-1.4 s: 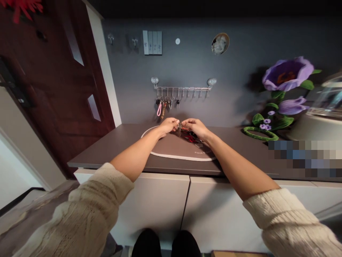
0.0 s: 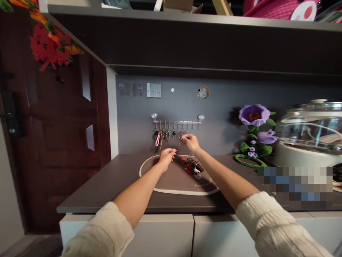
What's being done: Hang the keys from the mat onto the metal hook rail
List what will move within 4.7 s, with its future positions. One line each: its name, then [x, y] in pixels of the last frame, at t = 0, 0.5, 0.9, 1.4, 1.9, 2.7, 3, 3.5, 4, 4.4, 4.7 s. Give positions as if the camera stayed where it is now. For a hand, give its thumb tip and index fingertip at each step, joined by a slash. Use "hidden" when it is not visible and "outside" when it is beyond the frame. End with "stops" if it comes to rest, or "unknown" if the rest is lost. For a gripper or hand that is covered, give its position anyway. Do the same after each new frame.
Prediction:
keys with red strap: [191, 169] [191, 169] [191, 169] [191, 169] [191, 169] [191, 169] [191, 172] [191, 172] [187, 167] [182, 161] [180, 157]
left hand: [176, 150]/[176, 151] [176, 151]/[177, 154] [175, 151]/[176, 153] [173, 150]/[175, 152] [175, 152]/[176, 154] [185, 163]/[185, 163] [188, 172]/[189, 170] [187, 169]/[188, 170] [185, 158]/[183, 157] [180, 149]/[178, 149] [178, 146]/[176, 146]
right hand: [181, 136]/[182, 139] [181, 130]/[181, 129] [180, 129]/[179, 128] [179, 132]/[179, 131] [179, 134]/[179, 133] [184, 143]/[183, 142] [189, 151]/[188, 150] [191, 157]/[187, 156] [189, 158]/[185, 156] [186, 157]/[184, 156] [183, 159]/[182, 158]

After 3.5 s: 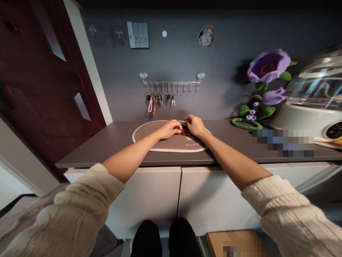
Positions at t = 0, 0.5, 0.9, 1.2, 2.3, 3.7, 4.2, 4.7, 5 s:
keys with red strap: [183, 133] [179, 128] [175, 122] [172, 119] [174, 112] [178, 100] [178, 95] [179, 100] [178, 102]
left hand: [181, 132]/[182, 133] [180, 121]/[178, 121] [175, 112]/[173, 112] [172, 109]/[170, 109] [168, 106]/[166, 106] [178, 114]/[176, 113] [177, 116]/[176, 115] [176, 117]/[175, 116] [176, 119]/[176, 117]
right hand: [187, 121]/[184, 120] [185, 121]/[181, 120] [182, 121]/[179, 120] [178, 122]/[177, 122] [182, 114]/[182, 116] [182, 91]/[182, 94] [182, 88]/[181, 90] [180, 91]/[180, 95] [183, 97]/[183, 97]

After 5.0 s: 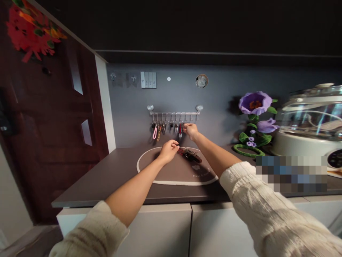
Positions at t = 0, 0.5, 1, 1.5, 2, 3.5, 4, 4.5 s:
keys with brown leather strap: [190, 155] [190, 155] [188, 156] [186, 155] [186, 155] [184, 151] [188, 146] [191, 132]
left hand: [179, 147]/[179, 145] [180, 153]/[183, 152] [183, 156]/[186, 156] [183, 153]/[185, 154] [183, 148]/[185, 148] [182, 140]/[182, 137] [180, 140]/[180, 141] [179, 144]/[180, 146]
right hand: [184, 126]/[184, 126] [189, 141]/[188, 142] [191, 150]/[188, 150] [189, 151]/[186, 150] [189, 147]/[185, 146] [185, 146]/[185, 146] [191, 139]/[191, 141] [193, 122]/[193, 124]

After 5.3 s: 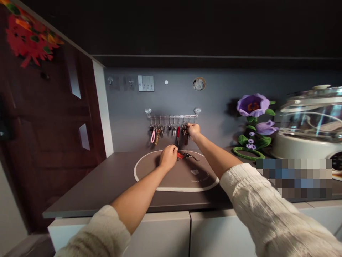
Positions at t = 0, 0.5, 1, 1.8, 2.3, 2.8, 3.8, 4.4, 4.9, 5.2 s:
key ring with black-headed key: [189, 156] [189, 156] [189, 156] [186, 155] [187, 155] [187, 156] [185, 155] [182, 154] [185, 149] [193, 139]
left hand: [176, 148]/[178, 150] [175, 148]/[177, 150] [176, 148]/[177, 150] [177, 152]/[178, 154] [177, 153]/[178, 154] [178, 153]/[179, 154] [182, 151]/[183, 153] [180, 147]/[181, 149] [180, 148]/[181, 150] [177, 148]/[179, 151]
right hand: [186, 122]/[185, 126] [188, 125]/[186, 127] [192, 127]/[191, 128] [188, 154]/[185, 154] [188, 157]/[186, 156] [189, 157]/[188, 157] [184, 146]/[186, 148] [183, 149]/[183, 149] [188, 144]/[189, 144] [194, 133]/[195, 134]

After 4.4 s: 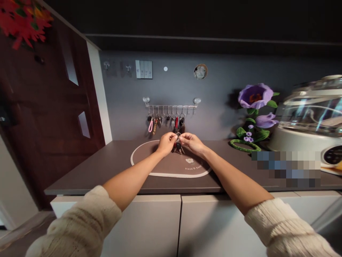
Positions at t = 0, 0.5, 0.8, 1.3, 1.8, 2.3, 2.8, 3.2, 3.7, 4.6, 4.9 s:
key ring with black-headed key: [178, 143] [182, 138] [190, 129] [191, 119] [190, 123] [188, 125] stops
keys with orange tag: [176, 146] [176, 146] [176, 146] [176, 146] [176, 146] [176, 146] [176, 146] [175, 145] [174, 144] [172, 137] [173, 135]
left hand: [177, 136]/[178, 138] [176, 137]/[178, 139] [174, 138]/[176, 141] [173, 138]/[175, 141] [171, 137]/[173, 141] [169, 137]/[171, 139] [168, 137]/[170, 139] [168, 139]/[170, 140] [168, 141]/[170, 141] [172, 141]/[171, 139] [169, 138]/[171, 136]
right hand: [180, 138]/[180, 139] [184, 133]/[186, 134] [191, 123]/[193, 124] [191, 117]/[190, 115] [190, 119]/[189, 118] [190, 120]/[192, 121] [188, 125]/[187, 126] [176, 140]/[176, 142] [173, 145]/[175, 145] [173, 135]/[175, 133] [175, 133]/[176, 131]

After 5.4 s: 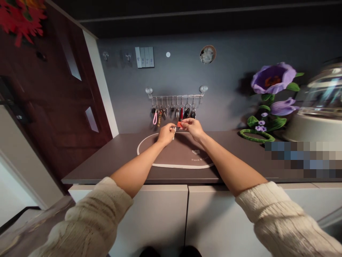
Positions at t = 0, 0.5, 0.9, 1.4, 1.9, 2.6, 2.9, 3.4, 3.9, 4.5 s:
keys with orange tag: [178, 126] [178, 127] [175, 128] [178, 130] [193, 119] [206, 106] [205, 107] stops
left hand: [174, 129]/[176, 127] [174, 126]/[176, 127] [173, 125]/[174, 125] [177, 126]/[177, 125] [179, 130]/[180, 130] [179, 132]/[180, 135] [179, 132]/[180, 134] [179, 134]/[179, 130] [171, 143]/[156, 113] [159, 155]/[142, 125]
right hand: [181, 123]/[182, 122] [182, 127]/[181, 125] [178, 128]/[178, 127] [178, 126]/[179, 127] [191, 117]/[193, 120] [204, 103]/[205, 103] [203, 105]/[203, 105] [205, 111]/[207, 111] [193, 132]/[204, 110] [192, 148]/[201, 122]

